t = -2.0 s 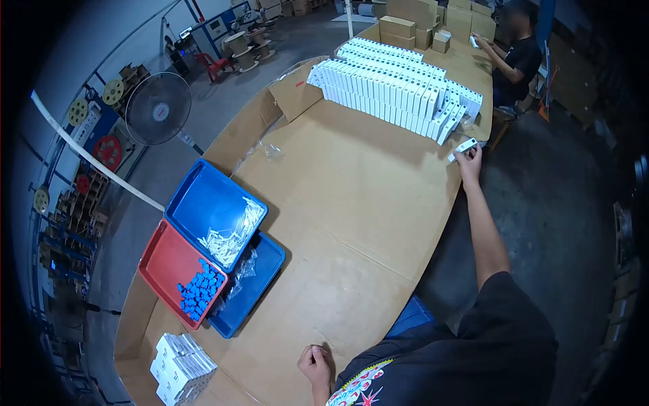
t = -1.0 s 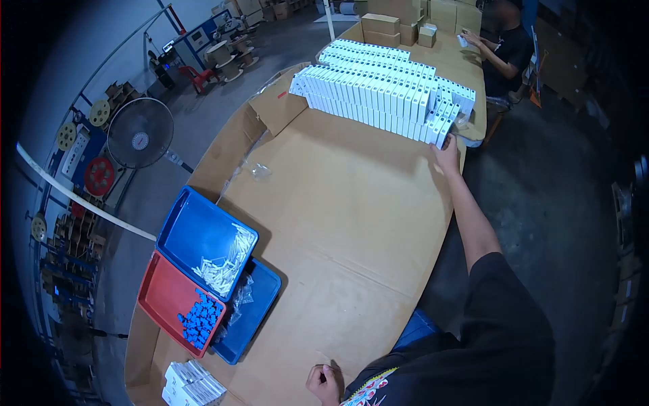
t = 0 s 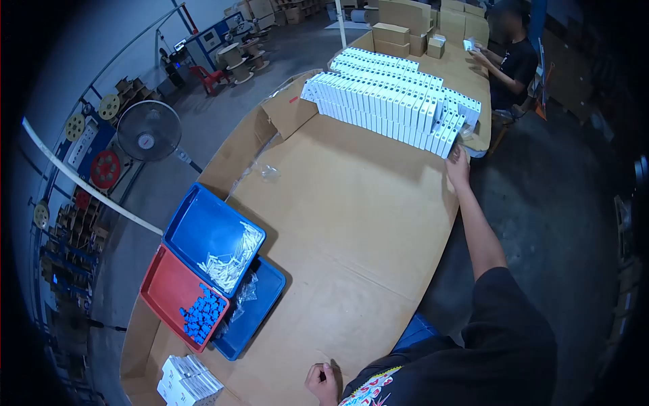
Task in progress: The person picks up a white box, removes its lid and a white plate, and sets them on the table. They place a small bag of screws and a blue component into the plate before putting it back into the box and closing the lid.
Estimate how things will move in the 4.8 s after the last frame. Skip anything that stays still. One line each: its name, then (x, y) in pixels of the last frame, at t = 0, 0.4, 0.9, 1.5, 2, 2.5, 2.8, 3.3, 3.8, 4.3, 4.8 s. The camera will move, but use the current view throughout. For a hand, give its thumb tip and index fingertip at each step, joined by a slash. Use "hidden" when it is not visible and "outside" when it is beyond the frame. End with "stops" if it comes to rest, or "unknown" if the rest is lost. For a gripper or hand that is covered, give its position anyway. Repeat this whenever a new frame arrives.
white plastic box base: hidden hidden hidden (171, 372) (171, 372) (171, 371) (157, 360) (227, 375) (280, 374) (273, 378) (268, 383)
white square box lid: hidden hidden hidden (167, 371) (167, 371) (168, 371) (158, 363) (224, 376) (283, 369) (274, 375) (270, 379)
left hand: (325, 364)/(330, 371) (326, 364)/(328, 370) (308, 374)/(316, 378) outside outside outside outside outside (267, 375)/(284, 359) (269, 375)/(265, 360) (251, 383)/(268, 363)
right hand: (446, 157)/(456, 144) (456, 206)/(457, 197) (425, 223)/(422, 212) (218, 364)/(216, 361) (167, 367)/(176, 365) (173, 369)/(178, 368) (160, 360)/(159, 354) (225, 362)/(215, 356) (274, 364)/(268, 360) (281, 385)/(258, 364) (283, 392)/(255, 372)

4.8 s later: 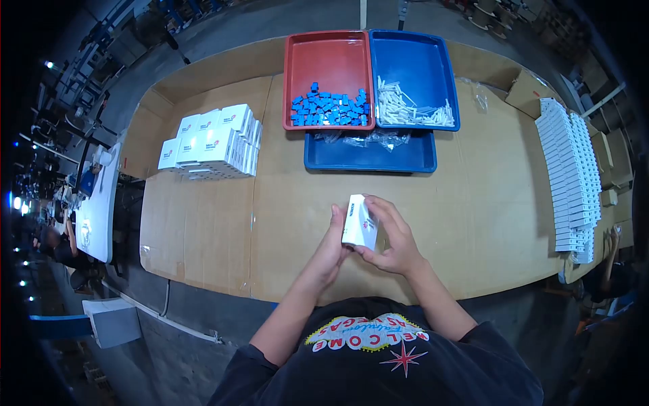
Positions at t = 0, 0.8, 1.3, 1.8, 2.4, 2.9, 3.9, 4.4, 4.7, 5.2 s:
white plastic box base: (356, 223) (358, 235) (358, 235) (356, 234) (355, 235) (344, 228) (349, 233) (347, 234) (347, 235) (339, 227)
white square box lid: (367, 223) (365, 236) (364, 236) (363, 235) (361, 234) (354, 223) (355, 235) (355, 234) (355, 232) (345, 224)
left hand: (336, 206)/(361, 206) (349, 226)/(373, 226) (350, 225)/(369, 226) (349, 226)/(369, 228) (346, 227)/(367, 227) (343, 220)/(339, 198) (339, 222)/(363, 221) (339, 222)/(360, 220) (345, 225)/(349, 209) (350, 242)/(328, 203)
right hand: (358, 246)/(367, 202) (360, 264)/(358, 211) (365, 262)/(359, 214) (368, 261)/(358, 213) (371, 258)/(356, 214) (358, 240)/(364, 194) (343, 259)/(349, 216) (348, 256)/(351, 215) (362, 230)/(360, 202) (348, 228)/(342, 216)

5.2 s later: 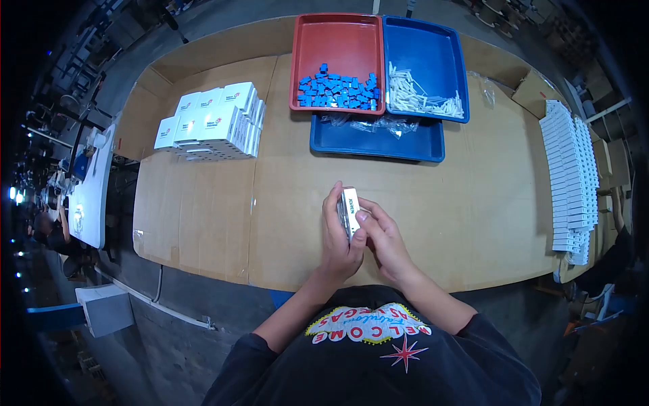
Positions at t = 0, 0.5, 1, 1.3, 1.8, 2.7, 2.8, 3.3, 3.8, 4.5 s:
white plastic box base: (351, 213) (346, 215) (356, 218) (366, 218) (375, 217) (372, 229) (376, 219) (345, 201) (334, 207) (337, 204)
white square box lid: (357, 210) (352, 211) (364, 214) (375, 214) (387, 215) (384, 230) (387, 219) (359, 204) (346, 210) (349, 208)
left hand: (363, 228)/(339, 187) (347, 227)/(340, 195) (350, 230)/(354, 194) (360, 231)/(365, 191) (356, 193)/(384, 192) (359, 203)/(387, 215) (358, 201)/(383, 205) (348, 200)/(352, 190) (337, 207)/(331, 198) (343, 206)/(337, 194)
right hand: (359, 214)/(352, 201) (353, 225)/(346, 206) (365, 226)/(359, 204) (375, 225)/(370, 202) (381, 246)/(391, 193) (376, 251)/(381, 207) (389, 232)/(384, 197) (373, 229)/(366, 203) (360, 230)/(354, 207) (360, 226)/(355, 202)

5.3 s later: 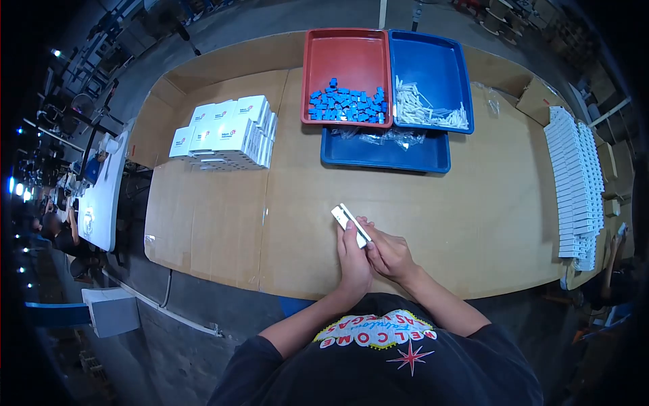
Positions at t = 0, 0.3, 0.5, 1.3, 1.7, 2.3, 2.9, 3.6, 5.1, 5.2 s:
white plastic box base: (347, 224) (352, 217) (374, 225) (361, 223) (360, 226) (349, 226) (348, 237) (352, 218) (362, 224) (364, 225)
white square box lid: (356, 223) (360, 213) (385, 219) (369, 224) (372, 226) (355, 221) (355, 233) (361, 217) (370, 227) (371, 227)
left hand: (345, 223)/(359, 217) (363, 227)/(343, 192) (387, 248)/(357, 190) (354, 248)/(361, 200) (352, 241)/(364, 203) (360, 242)/(339, 194) (346, 257)/(345, 209) (354, 246)/(337, 190) (359, 228)/(362, 198) (364, 235)/(361, 197)
right hand: (370, 242)/(364, 222) (378, 226)/(367, 213) (382, 219)/(371, 210) (367, 252)/(371, 219) (375, 247)/(375, 219) (356, 229)/(356, 209) (353, 243)/(356, 216) (367, 228)/(361, 208) (395, 218)/(393, 221) (396, 219)/(392, 225)

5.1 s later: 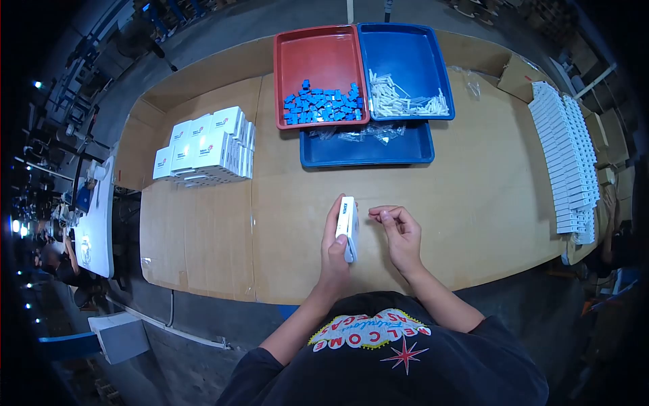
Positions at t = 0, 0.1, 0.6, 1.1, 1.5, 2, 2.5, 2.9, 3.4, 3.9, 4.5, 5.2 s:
white plastic box base: (346, 226) (347, 227) (353, 225) (343, 231) (338, 243) (344, 234) (352, 243) (353, 246) (356, 226) (345, 229) (343, 220) (355, 250)
white square box lid: (354, 228) (354, 229) (359, 219) (351, 226) (349, 235) (355, 229) (365, 242) (367, 245) (364, 221) (352, 224) (354, 224) (368, 249)
left hand: (342, 231)/(343, 199) (347, 238)/(343, 199) (369, 243)/(343, 197) (343, 248)/(337, 207) (336, 267)/(336, 212) (323, 214)/(352, 203) (337, 215)/(368, 213) (339, 218)/(369, 218) (375, 247)/(345, 194) (344, 247)/(338, 201) (327, 227)/(338, 194) (342, 214)/(371, 225)
right hand: (380, 216)/(378, 219) (381, 217)/(378, 222) (360, 226)/(354, 209) (351, 236)/(344, 212) (351, 245)/(345, 215) (351, 267)/(350, 211) (355, 270)/(359, 215) (357, 274)/(359, 220) (366, 232)/(358, 211) (351, 240)/(347, 210) (354, 251)/(368, 203) (357, 269)/(359, 225)

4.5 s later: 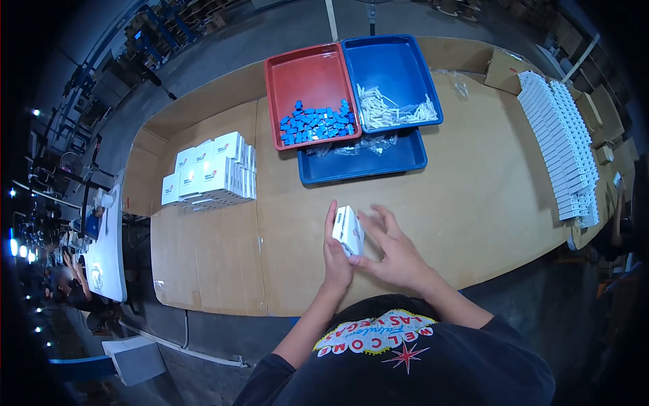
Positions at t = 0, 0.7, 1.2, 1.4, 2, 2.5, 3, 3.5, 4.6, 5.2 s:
white plastic box base: (343, 230) (358, 258) (345, 239) (336, 248) (347, 229) stops
white square box lid: (354, 233) (370, 256) (399, 224) (399, 243) (392, 220) stops
small clear bag of screws: hidden hidden hidden hidden hidden hidden (389, 151) (392, 143) (351, 233) (361, 248)
left hand: (327, 238)/(337, 207) (343, 225)/(371, 233) (322, 229)/(335, 216) (318, 244)/(322, 232) (359, 250)/(356, 230) (361, 251)/(354, 230) (361, 250)/(354, 229) (358, 250)/(353, 231) (352, 228)/(356, 227) (368, 253)/(372, 252)
right hand: (355, 258)/(364, 212) (360, 276)/(358, 234) (389, 239)/(401, 229) (397, 265)/(404, 254) (389, 223)/(390, 212) (369, 161)/(381, 157) (387, 159)/(395, 158) (395, 146)/(394, 141) (371, 227)/(364, 219) (370, 250)/(366, 245)

